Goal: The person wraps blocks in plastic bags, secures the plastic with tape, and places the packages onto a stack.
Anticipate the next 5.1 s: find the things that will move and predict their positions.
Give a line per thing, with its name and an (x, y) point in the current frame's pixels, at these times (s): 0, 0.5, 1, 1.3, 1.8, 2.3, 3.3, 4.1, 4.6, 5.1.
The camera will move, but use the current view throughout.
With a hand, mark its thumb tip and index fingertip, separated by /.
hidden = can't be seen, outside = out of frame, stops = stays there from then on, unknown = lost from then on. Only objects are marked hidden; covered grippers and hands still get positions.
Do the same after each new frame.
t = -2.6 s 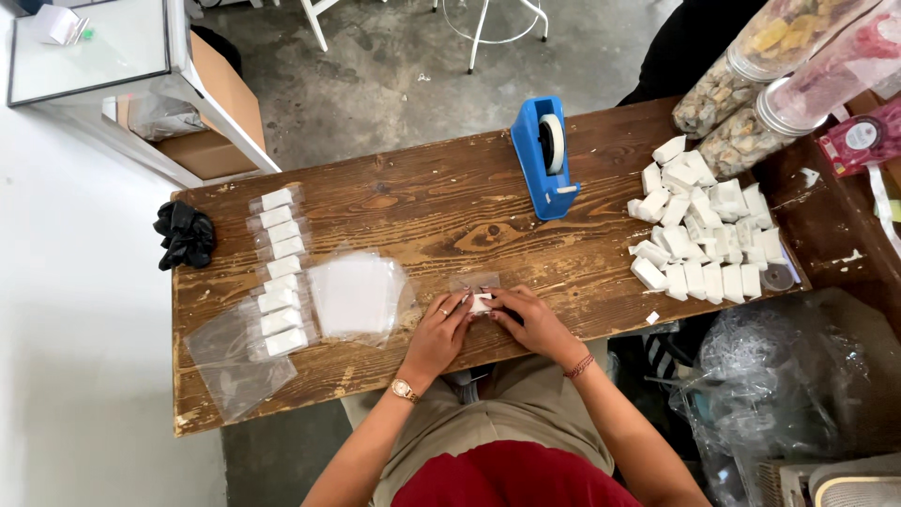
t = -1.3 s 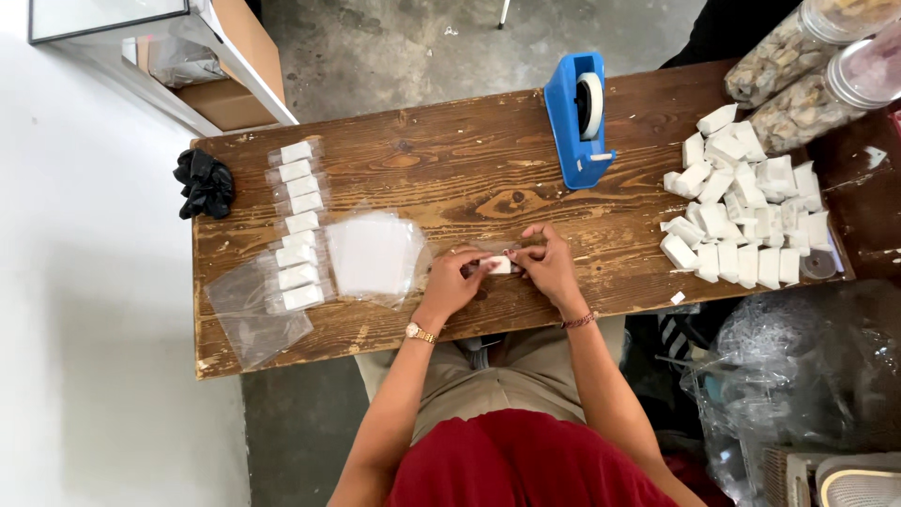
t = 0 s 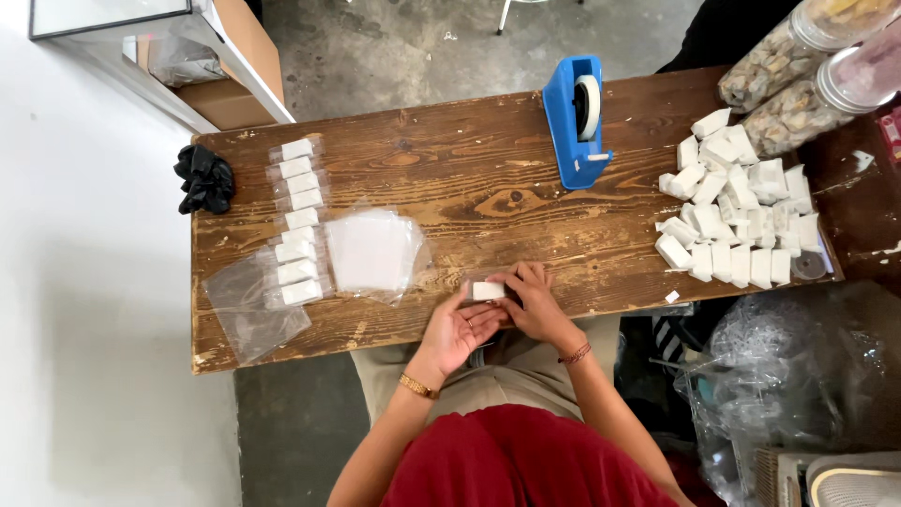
white block in clear plastic wrap: (487, 292) (495, 303) (494, 275) stops
left hand: (471, 283)/(497, 297) (496, 290)/(494, 289) (495, 265)/(492, 257) (499, 273)/(500, 264) (499, 274)/(497, 263) (497, 279)/(495, 265) (492, 269)/(491, 271) (478, 300)/(485, 279) (475, 297)/(484, 281) (475, 291)/(481, 280)
right hand: (500, 300)/(494, 280) (504, 311)/(498, 294) (497, 286)/(509, 260) (499, 270)/(498, 259) (491, 288)/(497, 281) (497, 282)/(499, 278) (495, 294)/(499, 270) (494, 289)/(498, 282) (592, 196)/(602, 180) (599, 157)/(603, 163)

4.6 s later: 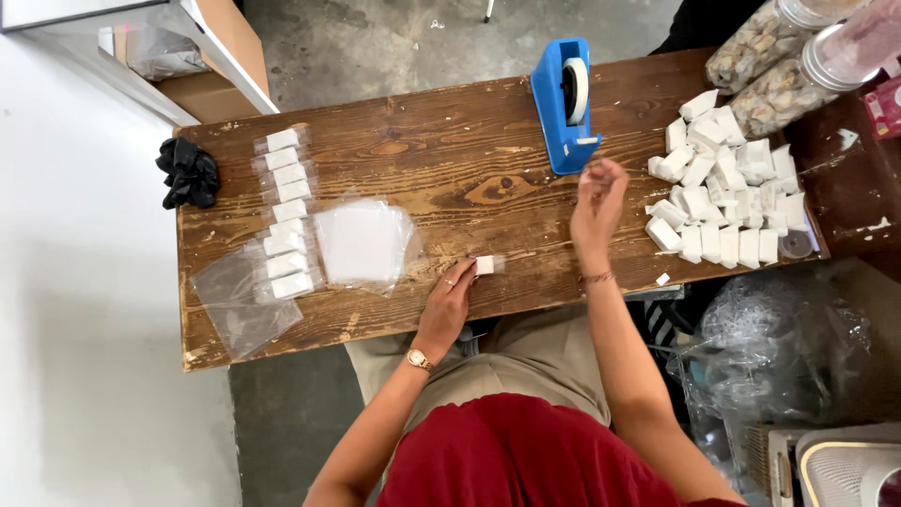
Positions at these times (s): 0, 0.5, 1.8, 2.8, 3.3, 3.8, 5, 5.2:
white block in clear plastic wrap: (484, 265) (484, 265) (474, 268) (479, 266) (477, 268) (476, 269) (481, 262) (449, 255)
piece of clear tape: hidden (586, 139) (489, 262) hidden hidden hidden hidden hidden
left hand: (469, 282)/(477, 266) (468, 276)/(475, 266) (476, 278)/(475, 267) (478, 268)/(471, 268) (482, 263)/(468, 269) (479, 262)/(457, 261) (399, 271)/(409, 265) (382, 278)/(373, 260)
right hand: (583, 177)/(593, 160) (589, 138)/(593, 144) (490, 263)/(493, 268) (507, 264)/(533, 245) (495, 270)/(515, 241) (494, 271)/(512, 245) (486, 278)/(486, 255) (450, 271)/(457, 246)

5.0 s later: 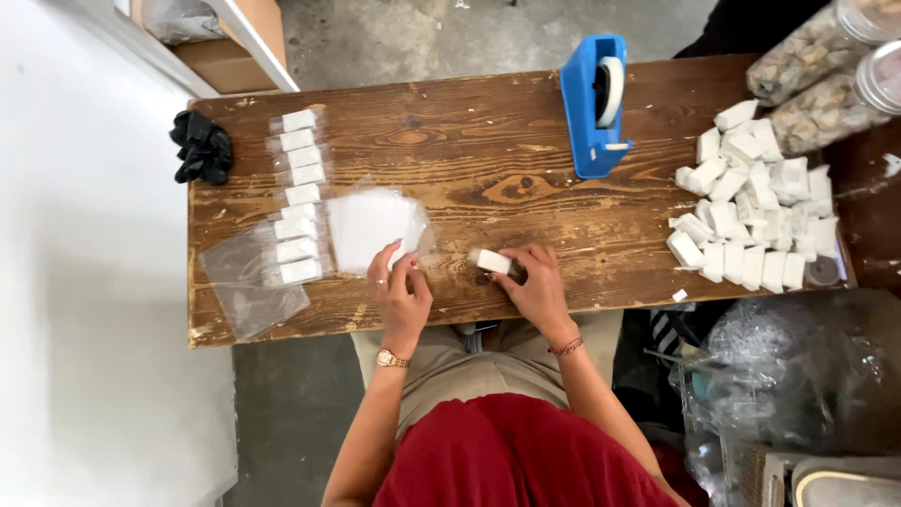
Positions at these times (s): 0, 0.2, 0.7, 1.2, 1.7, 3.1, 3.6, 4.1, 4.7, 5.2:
white block in clear plastic wrap: (493, 262) (462, 252) (294, 195) (293, 208) stops
clear plastic sheet: hidden hidden hidden hidden hidden (387, 245) (446, 240) (460, 250) (474, 294) (459, 273)
clear plastic sheet: hidden hidden hidden hidden hidden hidden hidden hidden (506, 301) (501, 279)
left hand: (409, 267)/(420, 261) (391, 272)/(384, 254) (391, 275)/(378, 254) (390, 269)/(387, 263) (396, 268)/(373, 251) (370, 245)/(369, 239) (464, 257)/(441, 276) (431, 244)/(427, 253) (468, 254)/(464, 261) (444, 231)/(452, 261)
right hand: (496, 279)/(499, 256) (461, 269)/(470, 244) (289, 211)/(283, 190) (364, 226)/(351, 215) (386, 240)/(383, 233) (396, 241)/(387, 233) (492, 200)/(474, 196) (506, 246)/(492, 237) (475, 263)/(473, 259) (483, 248)/(482, 249)

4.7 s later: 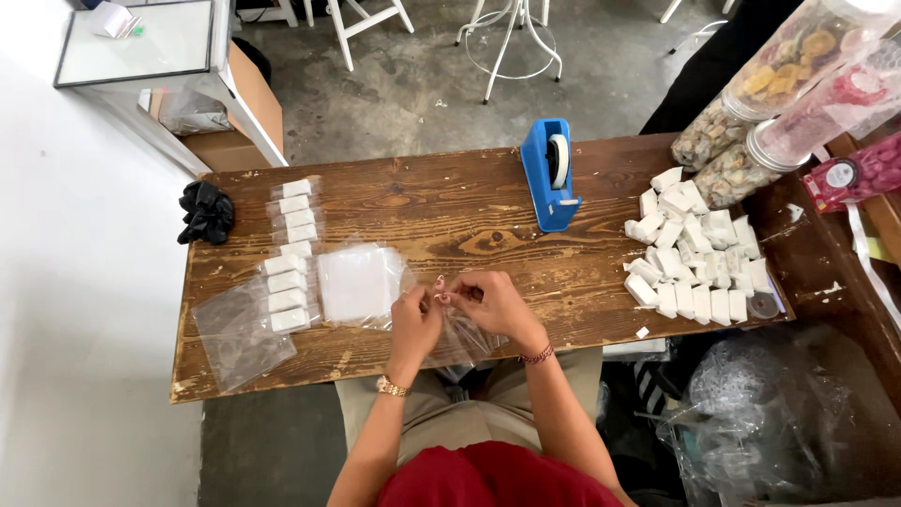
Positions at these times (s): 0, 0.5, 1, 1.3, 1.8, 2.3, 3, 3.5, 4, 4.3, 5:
clear plastic sheet: (450, 331) (437, 314) (441, 305) stops
clear plastic sheet: (479, 330) (472, 308) (508, 302) (496, 297) (498, 291) stops
clear plastic sheet: hidden hidden hidden hidden hidden (369, 287) (390, 283) (416, 302) (425, 298) (436, 298) (438, 309)
left hand: (444, 294)/(441, 302) (422, 273)/(429, 301) (457, 270)/(444, 285) (480, 263)/(463, 251) (464, 267)/(438, 231) (371, 287)/(364, 276) (367, 273)/(367, 270) (393, 285)/(398, 280) (412, 268)/(405, 277) (428, 272)/(423, 269) (433, 294)/(434, 291)
right hand: (450, 299)/(448, 296) (457, 286)/(456, 287) (500, 267)/(498, 266) (485, 267)/(482, 254) (488, 240)/(488, 235) (381, 277)/(375, 270) (423, 264)/(418, 258) (419, 271)/(422, 266) (437, 281)/(450, 274) (430, 294)/(455, 286) (449, 278)/(446, 264)

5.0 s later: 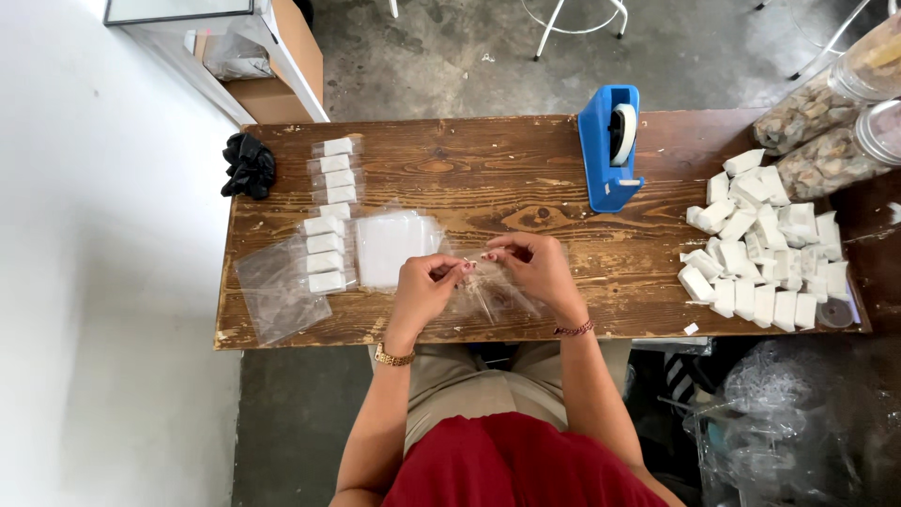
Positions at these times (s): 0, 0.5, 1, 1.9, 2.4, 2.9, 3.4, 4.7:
clear plastic sheet: (476, 289) (474, 279) (471, 309) (472, 210) (474, 202) (469, 213) stops
clear plastic sheet: hidden (495, 280) (499, 311) (536, 213) stops
left hand: (471, 273)/(473, 270) (462, 248)/(469, 257) (487, 273)/(485, 286) (486, 177)/(480, 182) (490, 184)/(491, 181) (494, 186)/(482, 175) (487, 220)/(473, 197) (487, 227)/(481, 207)
right hand: (489, 258)/(488, 242) (490, 239)/(491, 247) (487, 275)/(498, 285) (518, 193)/(529, 192) (514, 199)/(527, 188) (506, 202)/(513, 163) (507, 202)/(511, 191) (525, 210)/(521, 196)

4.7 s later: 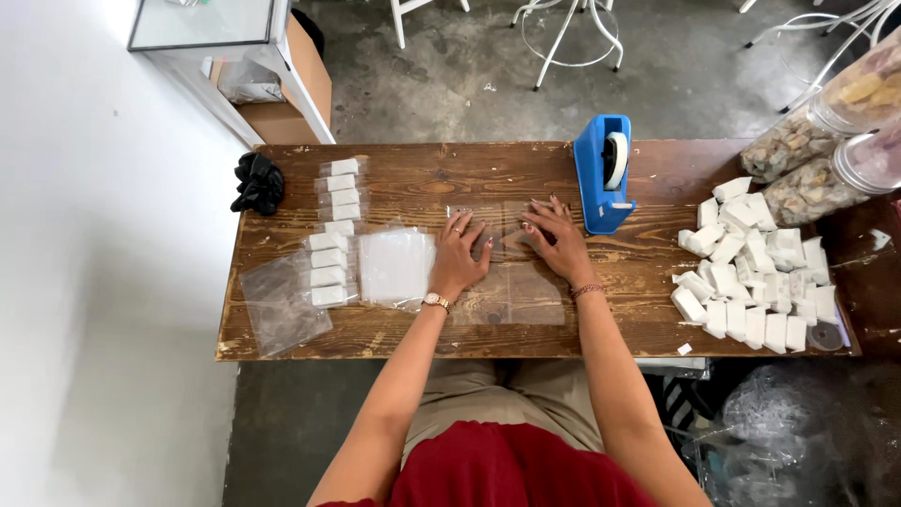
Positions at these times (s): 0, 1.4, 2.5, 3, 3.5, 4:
clear plastic sheet: hidden (407, 275) (465, 288) (476, 289) (475, 287) (476, 301)
left hand: (489, 246)/(483, 227) (403, 277)/(404, 270) (453, 271)/(457, 263) (464, 263)/(468, 265) (463, 253)/(469, 264) (482, 263)/(480, 270)
right hand: (525, 230)/(521, 217) (556, 225)/(546, 226) (470, 294)/(495, 291) (495, 274)/(490, 266) (499, 256)/(493, 253) (505, 253)/(500, 262)

